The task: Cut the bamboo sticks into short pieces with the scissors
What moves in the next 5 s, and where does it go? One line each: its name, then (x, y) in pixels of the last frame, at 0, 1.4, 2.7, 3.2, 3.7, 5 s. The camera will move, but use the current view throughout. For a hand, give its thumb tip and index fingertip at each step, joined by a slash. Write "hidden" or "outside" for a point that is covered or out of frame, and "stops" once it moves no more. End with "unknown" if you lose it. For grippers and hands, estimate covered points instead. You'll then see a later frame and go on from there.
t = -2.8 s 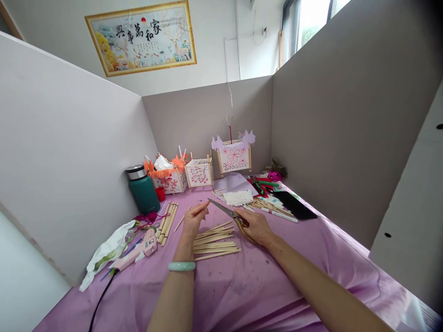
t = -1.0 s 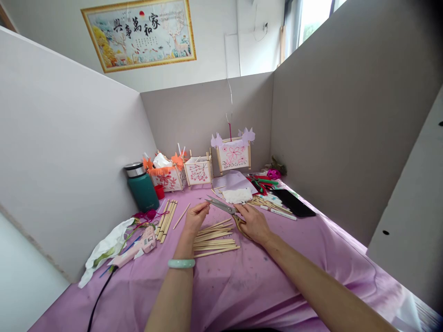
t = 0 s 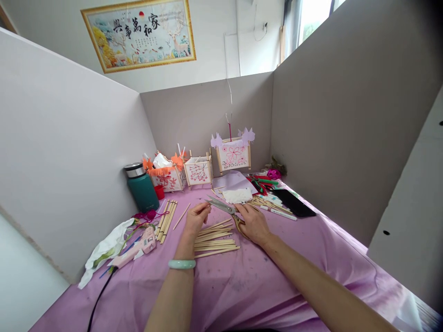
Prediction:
thin bamboo stick: (204, 207) (203, 207) hidden (197, 213) (199, 216) (199, 215)
thin bamboo stick: (181, 217) (181, 217) hidden (205, 208) (206, 213) (203, 221)

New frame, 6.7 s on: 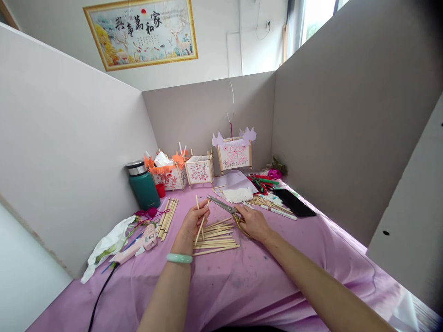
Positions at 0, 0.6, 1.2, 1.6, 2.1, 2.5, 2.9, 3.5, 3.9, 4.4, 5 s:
right hand: (238, 217)/(234, 207) (238, 217)/(234, 209) (239, 217)/(235, 208) (238, 217)/(235, 205) (238, 217)/(234, 206) (238, 217)/(233, 207) (238, 217)/(233, 210) (237, 217)/(236, 217) (239, 217)/(234, 206) (240, 217)/(234, 210) (240, 217)/(234, 206)

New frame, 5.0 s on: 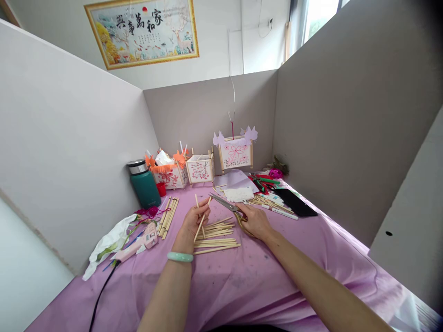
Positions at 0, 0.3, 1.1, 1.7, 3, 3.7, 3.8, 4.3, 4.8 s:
left hand: (210, 206)/(212, 200) (210, 207)/(210, 202) (212, 208)/(212, 202) (212, 208)/(212, 202) (214, 209)/(214, 204) (219, 213)/(218, 208) (219, 213)/(218, 208) (216, 210)/(218, 203) (215, 209)/(214, 203)
right hand: (241, 217)/(235, 205) (240, 217)/(234, 206) (239, 216)/(238, 215) (239, 217)/(236, 212) (238, 216)/(236, 212) (239, 216)/(235, 207) stops

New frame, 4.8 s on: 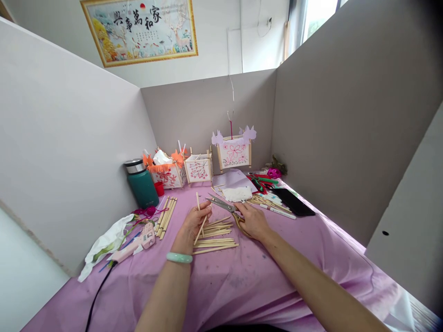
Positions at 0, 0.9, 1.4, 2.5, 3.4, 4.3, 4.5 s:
thin bamboo stick: (199, 208) (197, 210) (196, 209) (189, 202) (190, 202) (198, 202) (197, 202)
thin bamboo stick: (203, 224) (202, 219) (200, 217) (209, 207) hidden (209, 207) (209, 207)
left hand: (213, 209)/(213, 203) (211, 207)/(213, 201) (206, 204)/(206, 197) (197, 201)/(198, 204) (199, 202)/(199, 205) stops
right hand: (238, 217)/(234, 206) (239, 215)/(236, 212) (240, 216)/(234, 211) (239, 216)/(238, 203) (237, 221)/(232, 211) (237, 220)/(234, 213) (236, 222)/(231, 215)

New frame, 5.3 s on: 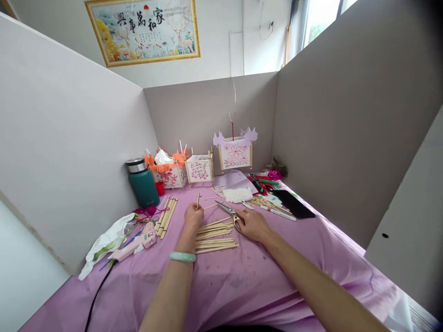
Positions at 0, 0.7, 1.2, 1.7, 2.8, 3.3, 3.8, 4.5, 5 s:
gold-handled scissors: (233, 213) (230, 213) (224, 217) (233, 212) (232, 214) (228, 216) (228, 215) (227, 217) (224, 218)

